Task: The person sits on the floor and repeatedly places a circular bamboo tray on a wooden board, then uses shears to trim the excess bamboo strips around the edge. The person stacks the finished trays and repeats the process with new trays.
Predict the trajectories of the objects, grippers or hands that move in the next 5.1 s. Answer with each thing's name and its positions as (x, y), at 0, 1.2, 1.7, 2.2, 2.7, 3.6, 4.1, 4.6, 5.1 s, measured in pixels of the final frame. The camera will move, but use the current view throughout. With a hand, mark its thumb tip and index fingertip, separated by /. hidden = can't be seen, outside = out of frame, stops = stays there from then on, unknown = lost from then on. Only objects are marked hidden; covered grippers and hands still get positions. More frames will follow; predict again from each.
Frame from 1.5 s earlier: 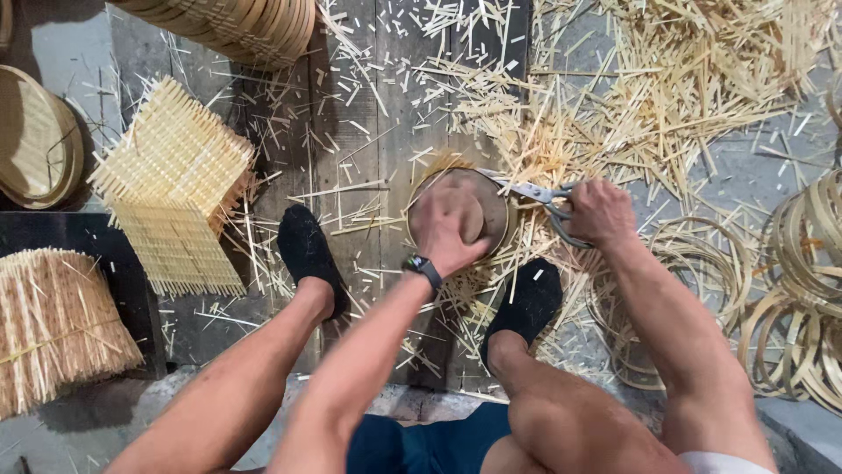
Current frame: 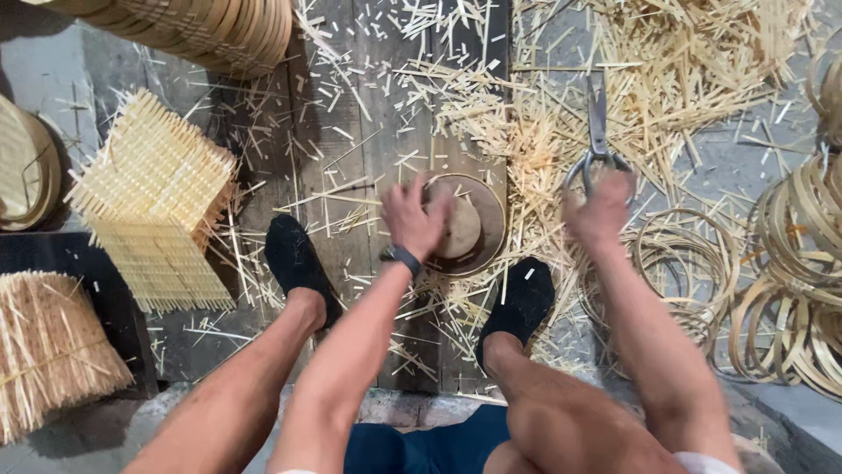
round wooden mold with knob: (457, 225) (463, 227) (457, 211) (484, 213) (513, 225) (522, 228) (521, 225) (470, 221) (458, 220)
round woven bamboo tray: (457, 226) (464, 229) (457, 214) (470, 204) (438, 204) outside outside outside outside
left hand: (452, 197)/(431, 175) (420, 218)/(412, 218) (434, 245)/(434, 242) (469, 230)/(454, 192) (393, 169)/(407, 187) outside outside outside outside
right hand: (567, 189)/(589, 181) (511, 230)/(514, 232) (490, 239)/(490, 241) (477, 221)/(503, 204) (551, 224)/(521, 203) (570, 233)/(537, 206) (556, 230)/(539, 211) (466, 237)/(488, 176) (415, 113)/(418, 31)

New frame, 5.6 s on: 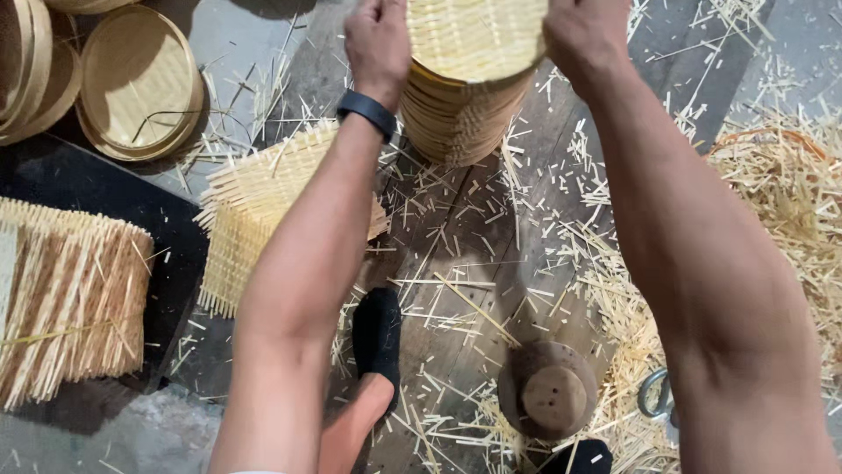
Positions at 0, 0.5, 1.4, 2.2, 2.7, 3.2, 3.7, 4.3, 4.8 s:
round wooden mold with knob: (549, 391) (549, 391) (549, 391) (549, 391) (549, 391) (549, 391) (549, 391) (549, 391) (486, 341)
round woven bamboo tray: (476, 29) (467, 47) outside hidden hidden hidden hidden hidden hidden
tall stack of bamboo trays: (467, 90) (463, 100) (371, 28) outside hidden hidden hidden hidden hidden
woven bamboo mat: (232, 263) (232, 263) (232, 263) (232, 263) (232, 263) (223, 278) (335, 293) (696, 416) (643, 386)
left hand: outside/(398, 20) (375, 11)/(383, 35) (462, 105)/(378, 93) (417, 28)/(339, 13) (331, 228)/(316, 163) (314, 256)/(242, 210) (357, 280)/(365, 269) (505, 396)/(494, 356) (455, 333)/(463, 334)
right hand: outside/(548, 5) (560, 11)/(553, 18) (554, 189)/(583, 159) (563, 181)/(587, 150) (649, 291)/(638, 261) outside (593, 409)/(592, 399) (680, 448)/(677, 452) (631, 426)/(637, 422)

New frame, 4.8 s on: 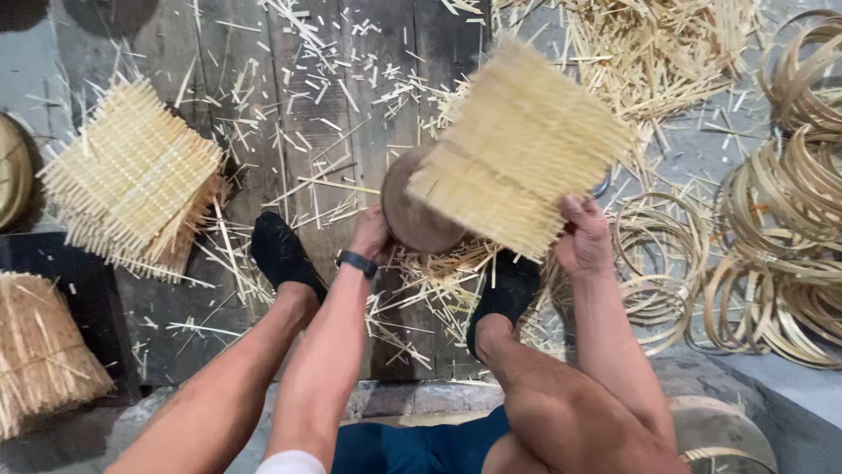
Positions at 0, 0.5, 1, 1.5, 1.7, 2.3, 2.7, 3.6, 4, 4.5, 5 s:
woven bamboo mat: (520, 147) (409, 184) (406, 184) (421, 200) stops
thin bamboo ring: hidden hidden hidden (650, 273) (657, 291) (548, 334) (508, 340) (440, 231) (410, 188) (428, 203) (429, 191)
left hand: (394, 210)/(402, 207) (357, 195)/(353, 189) (364, 201)/(354, 193) (324, 194)/(300, 182) (334, 170)/(317, 160) (500, 239)/(486, 256) (454, 184)/(474, 269) (376, 161)/(382, 187) (339, 149)/(345, 173) (371, 201)/(368, 195) (374, 193)/(371, 195)
right hand: (567, 204)/(572, 197) (460, 193)/(470, 185) (458, 198)/(475, 189) (622, 250)/(647, 240) (644, 263)/(643, 256) (548, 264)/(560, 240) (445, 289)/(462, 259) (532, 171)/(507, 194) (489, 180)/(483, 193) (479, 198)/(483, 188) (481, 183)/(485, 175)

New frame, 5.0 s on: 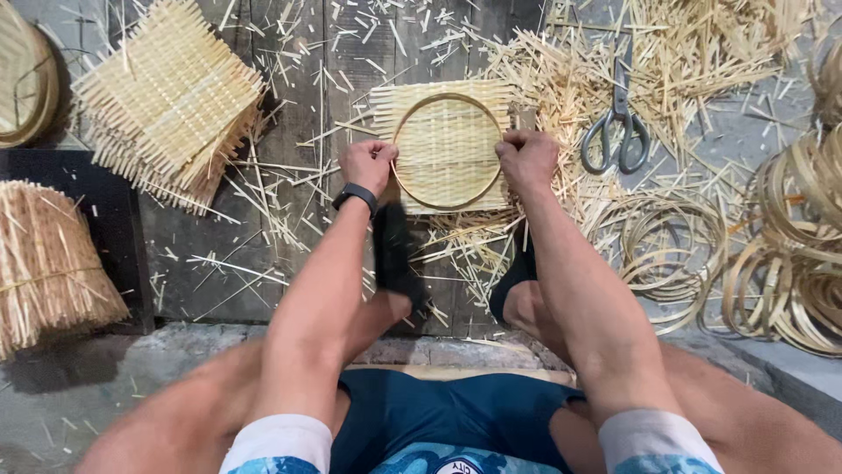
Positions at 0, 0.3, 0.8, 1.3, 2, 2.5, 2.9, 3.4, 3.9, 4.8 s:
large metal shears: (618, 116) (618, 116) (618, 116) (618, 116) (618, 116) (618, 116) (607, 138) (655, 234) (676, 85) (534, 169)
round wooden mold with knob: hidden hidden hidden hidden hidden (467, 129) (446, 176) (447, 171) (443, 170) (478, 168)
woven bamboo mat: (443, 146) (443, 146) (443, 146) (456, 137) (453, 163) (474, 154) (459, 179) (458, 162) (454, 162) (486, 157)
thin bamboo ring: (449, 150) (449, 157) (450, 160) (455, 156) (456, 175) (465, 154) (446, 179) (447, 172) (443, 171) (477, 169)
left hand: (393, 149)/(389, 152) (397, 153)/(391, 154) (399, 158)/(391, 159) (446, 107)/(444, 105) (440, 111)/(439, 128) (449, 168)/(458, 169) (467, 201)/(435, 153) (478, 196)/(449, 140) (479, 190)/(433, 143) (504, 196)/(466, 143)
right hand: (501, 146)/(506, 138) (504, 154)/(509, 151) (502, 159)/(508, 152) (418, 213)/(420, 165) (470, 124)/(475, 138) (661, 187)/(666, 185) (590, 190)/(617, 174) (628, 246)/(637, 242) (666, 92)/(685, 103) (558, 183)/(574, 189)

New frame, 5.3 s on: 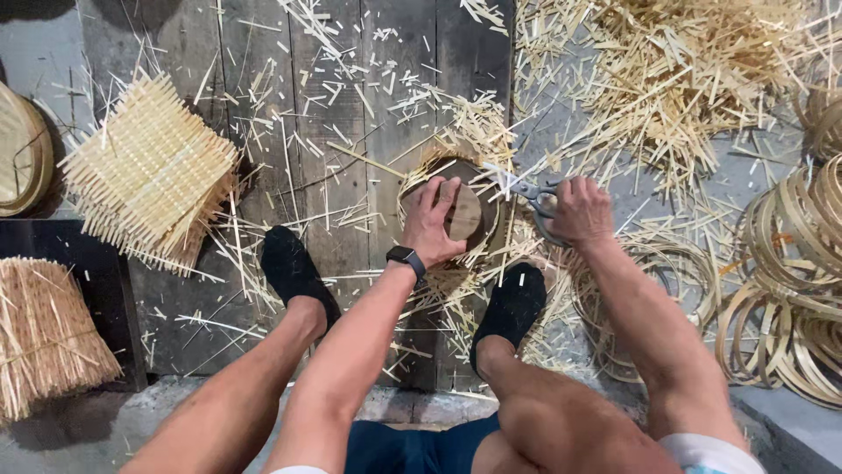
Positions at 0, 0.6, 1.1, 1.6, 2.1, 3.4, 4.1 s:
large metal shears: (529, 192) (528, 190) (529, 189) (519, 187) (498, 183) (622, 164) (622, 164)
round wooden mold with knob: (454, 205) (458, 209) (454, 211) (446, 210) (447, 216) (453, 224) (476, 211)
woven bamboo mat: (454, 203) (456, 208) (452, 211) (446, 210) (447, 216) (453, 224) (472, 214)
thin bamboo ring: (454, 207) (457, 210) (452, 212) (446, 211) (447, 218) (453, 224) (472, 214)
left hand: (463, 241)/(457, 178) (469, 243)/(458, 178) (462, 249)/(471, 191) (467, 240)/(448, 185) (443, 251)/(466, 193) (443, 172)/(437, 171) (431, 194)/(422, 194)
right hand: (533, 200)/(562, 192) (534, 194)/(562, 189) (546, 194)/(569, 191) (541, 197)/(554, 178) (531, 200)/(550, 183) (552, 203)/(563, 195) (516, 217)/(519, 220)

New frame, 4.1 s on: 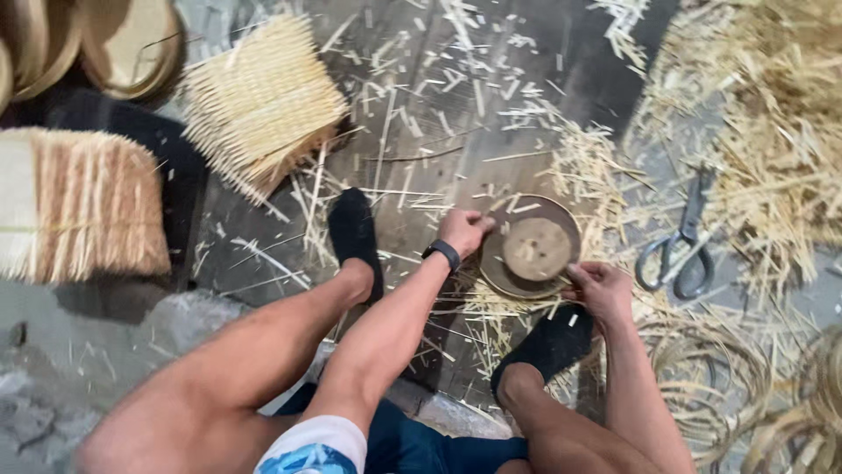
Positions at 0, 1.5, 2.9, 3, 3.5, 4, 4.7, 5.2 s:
round wooden mold with knob: (531, 248) (577, 264) (772, 280) stops
woven bamboo mat: (529, 249) (489, 221) hidden hidden hidden hidden hidden (257, 22)
thin bamboo ring: (529, 249) (489, 221) hidden hidden hidden hidden hidden (257, 22)
straw hand broom: hidden hidden outside outside outside (738, 211) (631, 96) (430, 218)
left hand: (495, 218)/(485, 215) (461, 182)/(465, 185) (473, 230)/(495, 216) (463, 235)/(482, 220) (371, 270)/(382, 256) (362, 272)/(371, 260) (286, 231)/(291, 218) (273, 134)/(272, 118)
right hand: (573, 265)/(573, 269) (601, 284)/(582, 258) outside outside outside (777, 295)/(818, 289) (682, 135)/(701, 117) (486, 194)/(489, 170)

